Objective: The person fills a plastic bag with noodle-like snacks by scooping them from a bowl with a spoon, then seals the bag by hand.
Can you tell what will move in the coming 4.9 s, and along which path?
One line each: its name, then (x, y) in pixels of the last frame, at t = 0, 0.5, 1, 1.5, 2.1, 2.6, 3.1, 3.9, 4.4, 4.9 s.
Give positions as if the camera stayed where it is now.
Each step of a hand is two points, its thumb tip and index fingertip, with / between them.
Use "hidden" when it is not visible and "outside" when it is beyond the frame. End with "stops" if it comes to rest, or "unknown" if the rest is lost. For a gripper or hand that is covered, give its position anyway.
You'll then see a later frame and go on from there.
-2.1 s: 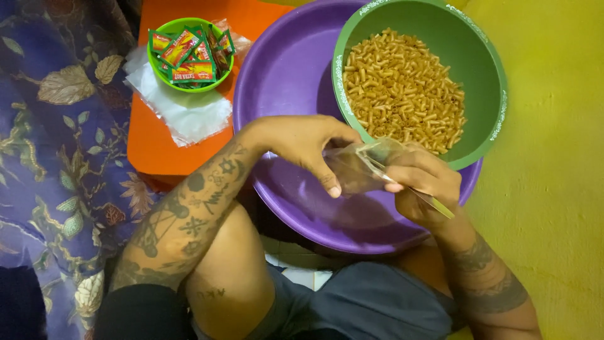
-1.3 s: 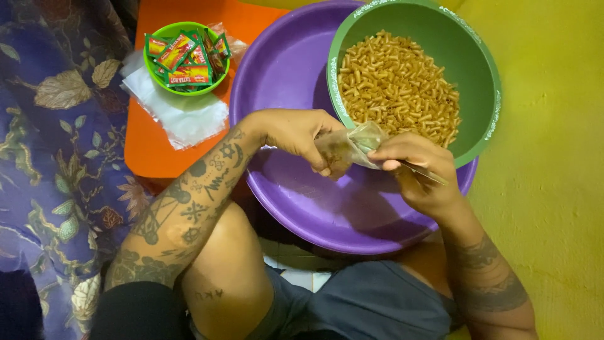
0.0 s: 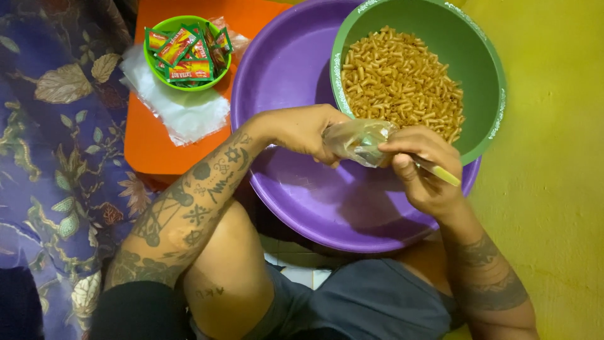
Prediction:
small clear plastic bag: (359, 142) (347, 115) (271, 22) (289, 28) (298, 29) (302, 32) (306, 36) (331, 84) (353, 114) (364, 135)
metal spoon: (408, 157) (434, 121) (467, 87) (430, 96) (443, 95) (444, 98) (449, 96) (446, 99) (464, 100) (421, 135)
left hand: (333, 168)/(346, 153) (318, 147)/(335, 135) (277, 56)/(278, 39) (290, 63)/(290, 45) (297, 65)/(299, 37) (298, 71)/(299, 40) (303, 76)/(303, 67) (318, 123)/(328, 113) (331, 148)/(329, 146) (346, 168)/(351, 149)
right hand: (397, 153)/(382, 146) (453, 131)/(430, 112) (470, 88)/(466, 84) (431, 98)/(423, 93) (451, 90)/(438, 92) (451, 94)/(438, 96) (459, 88)/(449, 92) (459, 88)/(447, 96) (482, 89)/(467, 95) (409, 129)/(400, 130)

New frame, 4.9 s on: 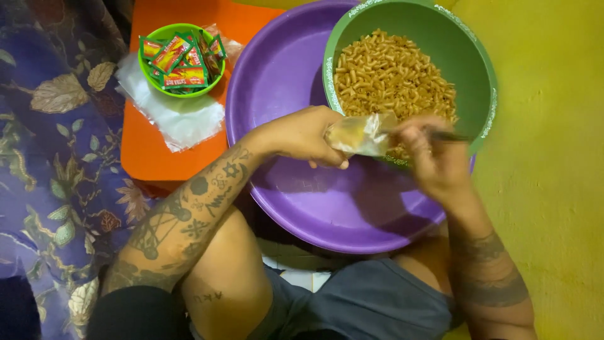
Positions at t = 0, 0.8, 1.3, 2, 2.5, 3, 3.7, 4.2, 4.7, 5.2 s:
small clear plastic bag: (359, 135) (355, 150) (348, 158) (343, 169) (339, 162) (337, 162) (340, 158) (342, 158) (343, 158) (348, 151)
metal spoon: (415, 134) (403, 162) (391, 152) (373, 154) (366, 157) (361, 157) (368, 156) (360, 156) (362, 160) (360, 156)
left hand: (342, 168)/(347, 149) (338, 174)/(348, 157) (333, 192)/(340, 162) (339, 153)/(343, 145) (332, 138)/(334, 148) (330, 137)/(335, 132) (327, 134)/(337, 128) (335, 143)/(352, 131) (334, 143)/(354, 129) (336, 146)/(358, 133)
right hand: (403, 129)/(395, 129) (380, 151)/(371, 150) (367, 150)/(365, 153) (358, 152)/(350, 150) (354, 154)/(345, 146) (352, 158)/(343, 152) (359, 155)/(353, 149) (357, 155)/(350, 151) (356, 160)/(348, 152) (358, 159)/(347, 155)

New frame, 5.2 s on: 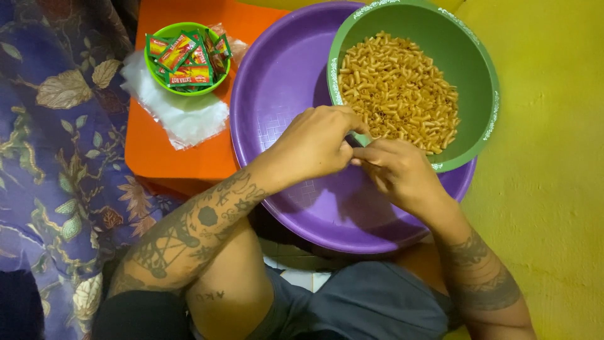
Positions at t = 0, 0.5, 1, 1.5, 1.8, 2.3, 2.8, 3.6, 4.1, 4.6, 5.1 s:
small clear plastic bag: (353, 151) (355, 151) (353, 161) (356, 153) (354, 159) (345, 138) (347, 140) (357, 150) (348, 154) (350, 151) (354, 153)
metal spoon: (364, 156) (367, 161) (372, 163) (367, 161) (367, 160) (441, 122) (433, 106) (446, 103) (452, 101) (425, 112) (448, 102)
left hand: (341, 146)/(363, 133) (345, 150)/(362, 142) (346, 148)/(361, 141) (348, 152)/(363, 143) (346, 148)/(363, 141) (329, 131)/(348, 120) (331, 136)/(352, 125) (343, 146)/(367, 135) (336, 140)/(352, 127) (341, 143)/(358, 126) (343, 144)/(361, 128)
right hand: (363, 159)/(351, 155) (361, 162)/(354, 159) (361, 158)/(352, 150) (358, 163)/(353, 156) (362, 162)/(352, 156) (436, 115)/(417, 111) (422, 101)/(424, 125) (449, 96)/(435, 101) (451, 96)/(439, 94) (415, 111)/(410, 120) (455, 93)/(438, 100)

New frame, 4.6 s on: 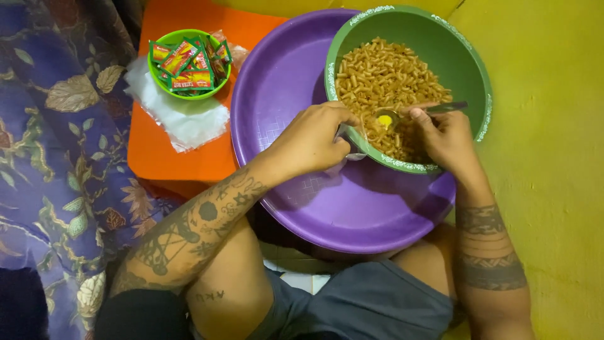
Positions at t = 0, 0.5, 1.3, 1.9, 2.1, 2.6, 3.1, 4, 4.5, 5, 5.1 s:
small clear plastic bag: (347, 151) (352, 153) (359, 152) (360, 150) (357, 140) (358, 142) (355, 145) (357, 143) (350, 149) (343, 152) (344, 152)
metal spoon: (420, 112) (443, 102) (415, 123) (413, 126) (378, 145) (368, 157) (377, 158) (379, 156) (373, 163) (372, 166) (374, 160)
left hand: (338, 143)/(355, 127) (340, 145)/(357, 128) (343, 149)/(359, 125) (346, 149)/(361, 127) (356, 149)/(367, 125) (346, 147)/(368, 128) (343, 145)/(364, 129) (344, 142)/(369, 126) (338, 133)/(344, 136) (334, 131)/(335, 128) (330, 131)/(338, 127)
right hand: (410, 111)/(406, 120) (450, 93)/(433, 101) (412, 117)/(394, 127) (408, 121)/(394, 132) (363, 148)/(366, 157) (361, 161)/(354, 159) (363, 155)/(361, 151) (366, 157)/(361, 150) (358, 160)/(351, 155) (353, 164)/(348, 159) (357, 160)/(352, 156)

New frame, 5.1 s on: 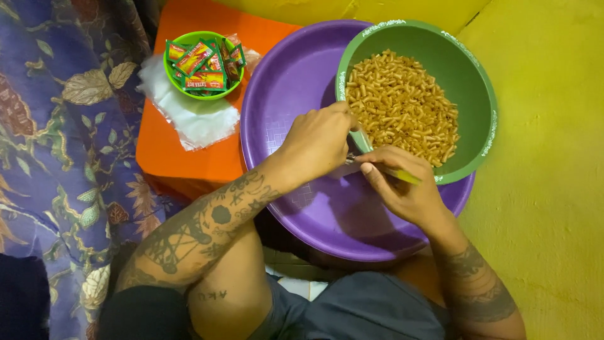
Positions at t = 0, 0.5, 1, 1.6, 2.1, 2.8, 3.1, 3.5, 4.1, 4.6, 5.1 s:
small clear plastic bag: (351, 159) (361, 152) (362, 149) (364, 150) (323, 99) (289, 84) (305, 91) (330, 135) (359, 154) (355, 149) (354, 152)
metal spoon: (381, 168) (375, 174) (381, 173) (381, 174) (478, 107) (436, 114) (463, 108) (476, 109) (399, 137) (368, 168) (379, 167)
left hand: (338, 138)/(346, 133) (346, 149)/(357, 144) (350, 147)/(369, 137) (356, 158)/(381, 147) (304, 95)/(326, 80) (276, 69)/(286, 52) (291, 77)/(306, 61) (315, 122)/(337, 107) (346, 153)/(365, 132) (340, 145)/(362, 133) (339, 146)/(360, 135)
right hand: (364, 167)/(360, 162) (358, 172)/(353, 166) (364, 167)/(359, 160) (364, 168)/(359, 161) (481, 99)/(467, 95) (435, 113)/(429, 111) (463, 103)/(448, 107) (488, 99)/(464, 107) (387, 132)/(372, 144) (356, 169)/(347, 160) (359, 163)/(353, 155)

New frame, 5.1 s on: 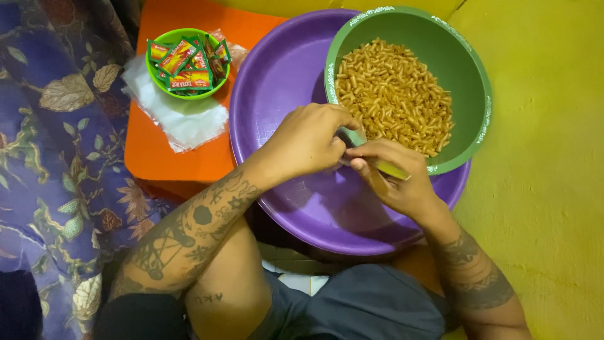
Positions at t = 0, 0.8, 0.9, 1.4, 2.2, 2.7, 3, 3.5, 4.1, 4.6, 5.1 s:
small clear plastic bag: (347, 149) (344, 158) (348, 153) (352, 145) (352, 147) (351, 144) (352, 143) (350, 144) (320, 119) (327, 118) (328, 118)
metal spoon: (374, 163) (378, 160) (376, 160) (370, 163) (370, 166) (366, 165) (369, 165) (365, 168) (418, 121) (432, 105) (441, 102)
left hand: (333, 144)/(353, 132) (334, 142)/(355, 129) (338, 147)/(361, 132) (341, 150)/(365, 134) (343, 141)/(360, 133) (337, 139)/(361, 132) (338, 137)/(364, 130) (335, 138)/(359, 132) (301, 105)/(319, 103) (303, 105)/(326, 99) (305, 106)/(324, 95)
right hand: (353, 160)/(347, 152) (359, 158)/(352, 154) (357, 159)/(352, 155) (354, 161)/(348, 155) (351, 160)/(346, 156) (347, 161)/(343, 152) (349, 159)/(343, 152) (347, 162)/(344, 152) (423, 115)/(405, 112) (437, 108)/(430, 105) (439, 102)/(437, 95)

